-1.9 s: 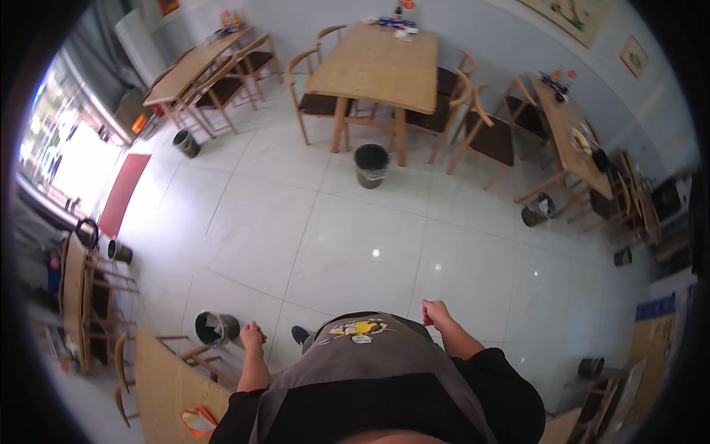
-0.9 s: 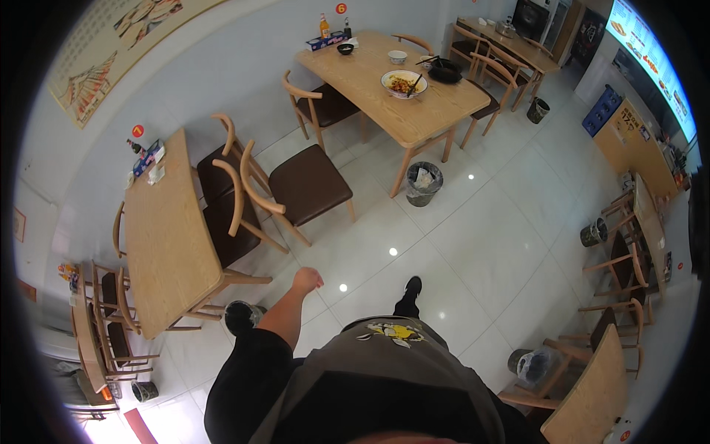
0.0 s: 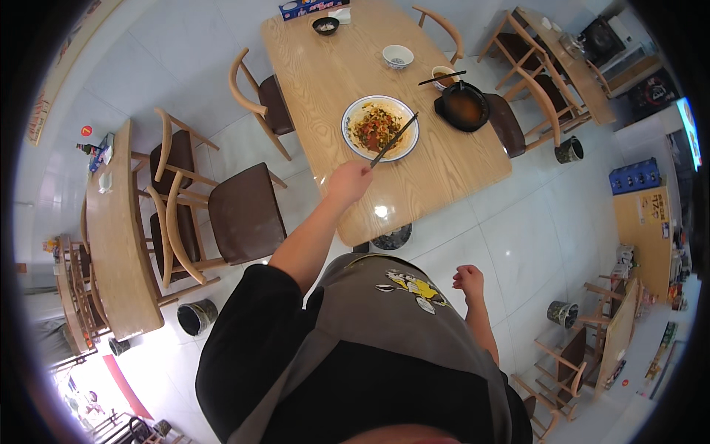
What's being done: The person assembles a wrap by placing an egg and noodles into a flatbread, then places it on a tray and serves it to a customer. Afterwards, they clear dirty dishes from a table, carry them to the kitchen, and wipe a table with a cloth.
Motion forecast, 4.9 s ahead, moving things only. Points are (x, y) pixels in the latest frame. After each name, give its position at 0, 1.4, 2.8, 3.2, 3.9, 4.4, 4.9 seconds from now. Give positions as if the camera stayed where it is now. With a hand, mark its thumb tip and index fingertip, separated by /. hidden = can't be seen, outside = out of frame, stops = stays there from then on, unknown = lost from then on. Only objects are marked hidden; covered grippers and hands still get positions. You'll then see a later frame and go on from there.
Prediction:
small soup-stained patterned bowl: (444, 78) (444, 78) (420, 67) (389, 110) (390, 103) (394, 117) (371, 139)
black chopsticks: (394, 140) (415, 90) (390, 135) (375, 185) (349, 223) (387, 134) (377, 135)
left hand: (368, 176)/(365, 176) (417, 94)/(420, 89) (379, 150)/(382, 145) (372, 187)/(375, 182) (352, 217)/(356, 214) (389, 131)/(390, 140) (369, 149)/(372, 151)
right hand: (460, 269)/(458, 270) (445, 115)/(448, 122) (429, 62)/(422, 64) (394, 100)/(395, 101) (396, 99)/(397, 104) (409, 111)/(402, 116) (395, 67)/(396, 71)

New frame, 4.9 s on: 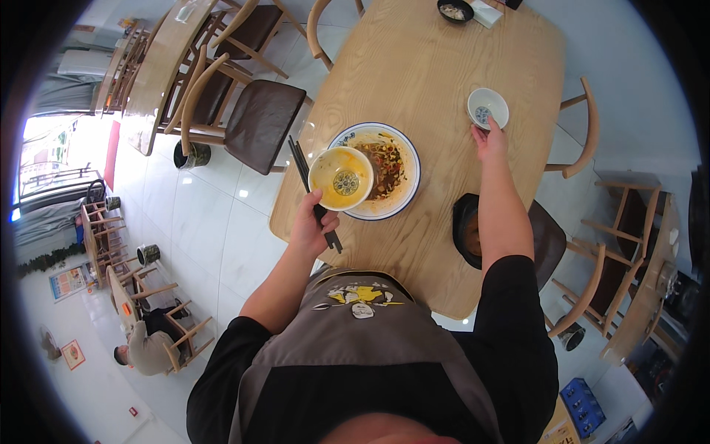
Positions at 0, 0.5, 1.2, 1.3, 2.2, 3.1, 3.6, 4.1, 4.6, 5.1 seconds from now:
large blue-rimmed white bowl: (377, 171) (377, 171) (377, 171) (377, 171) (377, 171) (438, 211) (506, 263) (516, 261) (511, 260) (505, 265)
small soup-stained patterned bowl: (341, 178) (320, 177) (292, 206) (293, 209) (289, 213) (282, 218) (314, 217) (302, 222) (285, 226) (292, 222)
small white patterned bowl: (487, 109) (464, 96) (371, 169) (368, 158) (285, 210) (275, 211) (302, 207) (292, 213) (277, 218) (285, 215)
black chopsticks: (314, 193) (303, 196) (284, 216) (285, 216) (273, 227) (264, 227) (285, 218) (279, 226) (270, 230) (273, 225)
left hand: (316, 190)/(327, 190) (303, 193)/(314, 191) (289, 209)/(292, 214) (292, 210)/(294, 216) (276, 220)/(281, 224) (262, 219)/(272, 220) (283, 212)/(295, 209) (277, 219)/(288, 216) (267, 223)/(279, 220) (272, 218)/(282, 217)
right hand: (488, 116)/(488, 120) (476, 104)/(482, 105) (379, 169)/(394, 143) (379, 168)/(391, 140) (408, 208)/(411, 206) (453, 244)/(448, 234) (517, 286)/(511, 282) (539, 277)/(533, 276) (545, 256)/(544, 260) (541, 262)/(543, 261)

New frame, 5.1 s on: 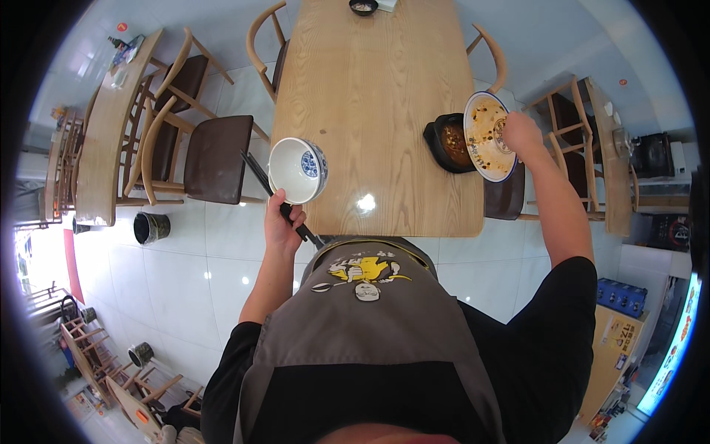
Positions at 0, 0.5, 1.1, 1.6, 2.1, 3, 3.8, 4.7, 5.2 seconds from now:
large blue-rimmed white bowl: (488, 137) (503, 153) (393, 159) (390, 160) (369, 155) (315, 165) (340, 215) (542, 274) (601, 278)
small soup-stained patterned bowl: (307, 170) (352, 144) (405, 153) (384, 161) (366, 154) (324, 168) (342, 218) (543, 271) (600, 274)
small white patterned bowl: (296, 171) (349, 143) (413, 152) (408, 158) (393, 155) (334, 166) (367, 194) (561, 253) (610, 265)
black chopsticks: (281, 200) (311, 155) (365, 138) (332, 98) (319, 174) (320, 241) (300, 255) (502, 317) (577, 299)
black clay pot: (453, 143) (453, 143) (453, 143) (453, 143) (453, 143) (430, 156) (485, 199) (539, 376) (575, 381)
black pot tray: (432, 139) (432, 139) (432, 139) (432, 139) (432, 139) (432, 158) (479, 208) (541, 379) (577, 380)
black spoon: (460, 126) (460, 126) (460, 126) (460, 126) (460, 126) (460, 126) hidden (569, 391) (599, 386)
left hand: (279, 190)/(287, 191) (324, 155)/(324, 164) (386, 149)/(375, 157) (346, 133)/(338, 135) (317, 158)/(334, 171) (274, 197)/(287, 177) (294, 250)/(314, 231) (523, 284)/(525, 279) (594, 274)/(592, 276)
right hand: (510, 129)/(511, 131) (525, 181)/(518, 183) (422, 187)/(415, 181) (419, 193)/(411, 188) (402, 190)/(394, 185) (453, 176)/(450, 171) (483, 246)/(485, 224) (516, 395)/(526, 385) (554, 391)/(560, 388)

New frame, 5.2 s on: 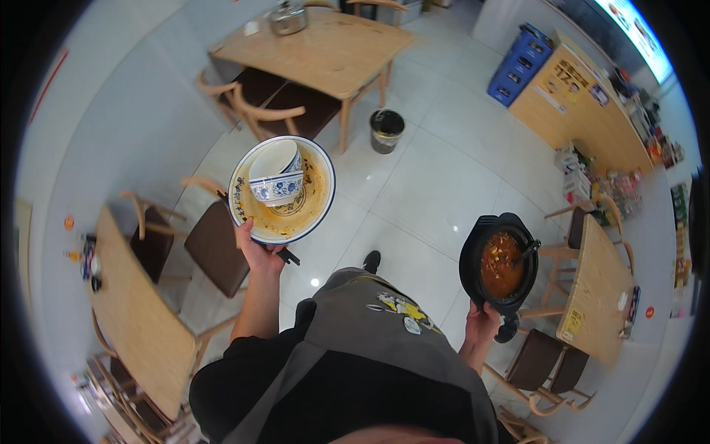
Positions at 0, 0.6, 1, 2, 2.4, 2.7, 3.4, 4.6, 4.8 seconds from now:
large blue-rimmed white bowl: (282, 191) (406, 56) (436, 29) outside outside outside outside outside outside
small soup-stained patterned bowl: (278, 189) (404, 55) (440, 30) outside outside outside outside outside outside
small white patterned bowl: (275, 162) (405, 41) (439, 20) outside outside outside outside outside outside
black chopsticks: (284, 253) (404, 92) (407, 17) outside outside outside outside outside outside
black clay pot: (501, 263) (533, 136) (527, 70) (488, 2) outside outside hidden outside outside
black pot tray: (494, 268) (530, 140) (524, 73) (487, 3) outside outside hidden outside outside
black spoon: (526, 252) (553, 111) (534, 43) outside outside outside hidden outside outside
left hand: (249, 219)/(265, 214) (385, 61)/(394, 65) (419, 29)/(426, 33) outside outside outside outside outside outside
right hand: (486, 307)/(497, 288) (528, 172)/(531, 165) (529, 91)/(529, 88) (494, 12)/(494, 11) (481, 1)/(482, 1) outside outside stops

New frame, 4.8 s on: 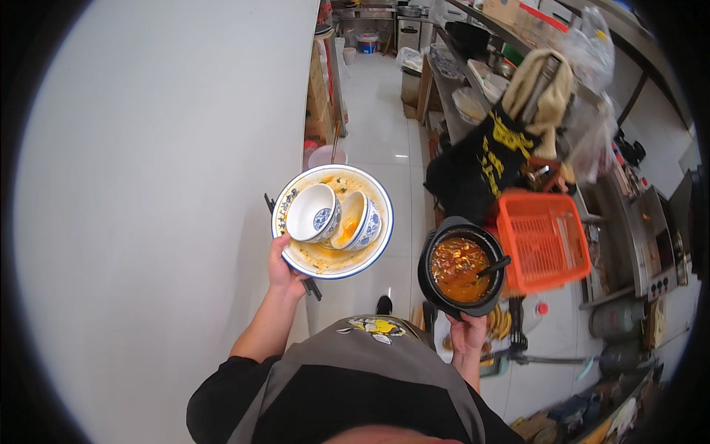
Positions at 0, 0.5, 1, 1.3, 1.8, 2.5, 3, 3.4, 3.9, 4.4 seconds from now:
large blue-rimmed white bowl: (332, 222) (367, 93) (411, 36) (393, 25) (376, 15) (387, 7) (419, 8) (443, 18) stops
small soup-stained patterned bowl: (356, 221) (380, 92) (419, 36) (400, 24) (382, 14) (391, 7) (423, 9) (446, 19) stops
small white patterned bowl: (314, 213) (356, 90) (403, 34) (386, 24) (371, 14) (383, 7) (417, 7) (440, 17) stops
black chopsticks: (309, 285) (346, 140) (396, 62) (385, 47) (369, 31) (380, 18) (411, 16) (435, 23) stops
black clay pot: (463, 269) (449, 135) (454, 80) (436, 57) (419, 36) (425, 22) (439, 23) (458, 28) (465, 30) (459, 27)
black pot tray: (459, 274) (447, 138) (453, 82) (436, 58) (419, 37) (423, 23) (438, 24) (457, 28) (464, 31) (459, 27)
black spoon: (494, 268) (464, 119) (465, 68) (444, 44) (422, 26) (426, 14) (442, 18) (462, 24) (470, 27) (463, 22)
left hand: (287, 241)/(306, 234) (335, 111)/(346, 114) (388, 45)/(394, 50) (375, 35)/(380, 38) (363, 23)/(367, 26) (376, 11)/(379, 14) (413, 11)/(416, 14) (436, 22)/(438, 24) stops
right hand: (462, 322)/(472, 300) (454, 161)/(458, 151) (458, 92)/(460, 88) (443, 65)/(444, 62) (421, 41)/(424, 40) (423, 25)/(427, 25) (434, 25)/(439, 26) (454, 28)/(458, 30) (461, 29)/(466, 32) (458, 26)/(462, 28)

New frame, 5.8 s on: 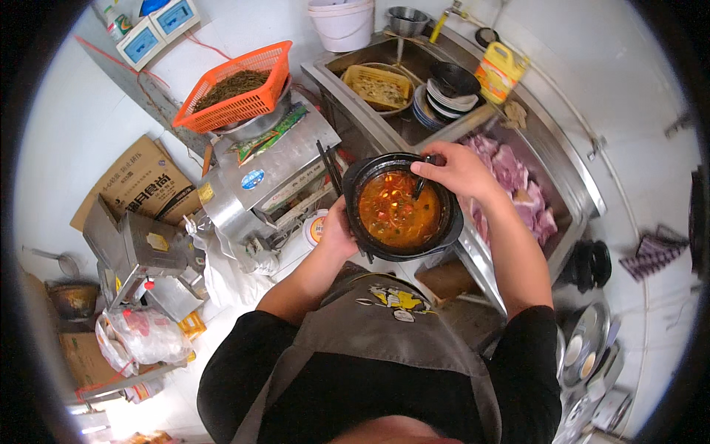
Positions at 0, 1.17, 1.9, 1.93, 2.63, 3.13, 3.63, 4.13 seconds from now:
black chopsticks: (335, 180) (340, 124) (309, 95) (310, 95) (304, 126) (309, 120) (342, 112) (381, 105)
black clay pot: (401, 208) (363, 95) (356, 90) (357, 90) (377, 69) (378, 66) (400, 71) (430, 143)
black pot tray: (404, 216) (363, 99) (356, 98) (357, 97) (344, 124) (347, 117) (384, 109) (415, 147)
black spoon: (423, 178) (403, 4) (389, 11) (389, 11) hidden hidden hidden hidden
left hand: (351, 193)/(372, 189) (325, 95)/(339, 94) (322, 92)/(335, 92) (323, 91)/(336, 92) (318, 122)/(323, 129) (320, 113)/(326, 120) (348, 89)/(359, 103) (390, 125)/(408, 133)
right hand: (424, 168)/(432, 161) (434, 13)/(432, 13) (386, 81)/(387, 90) (387, 82)/(387, 91) (377, 64)/(383, 64) (381, 60)/(386, 60) (427, 75)/(429, 85) (467, 176)/(457, 173)

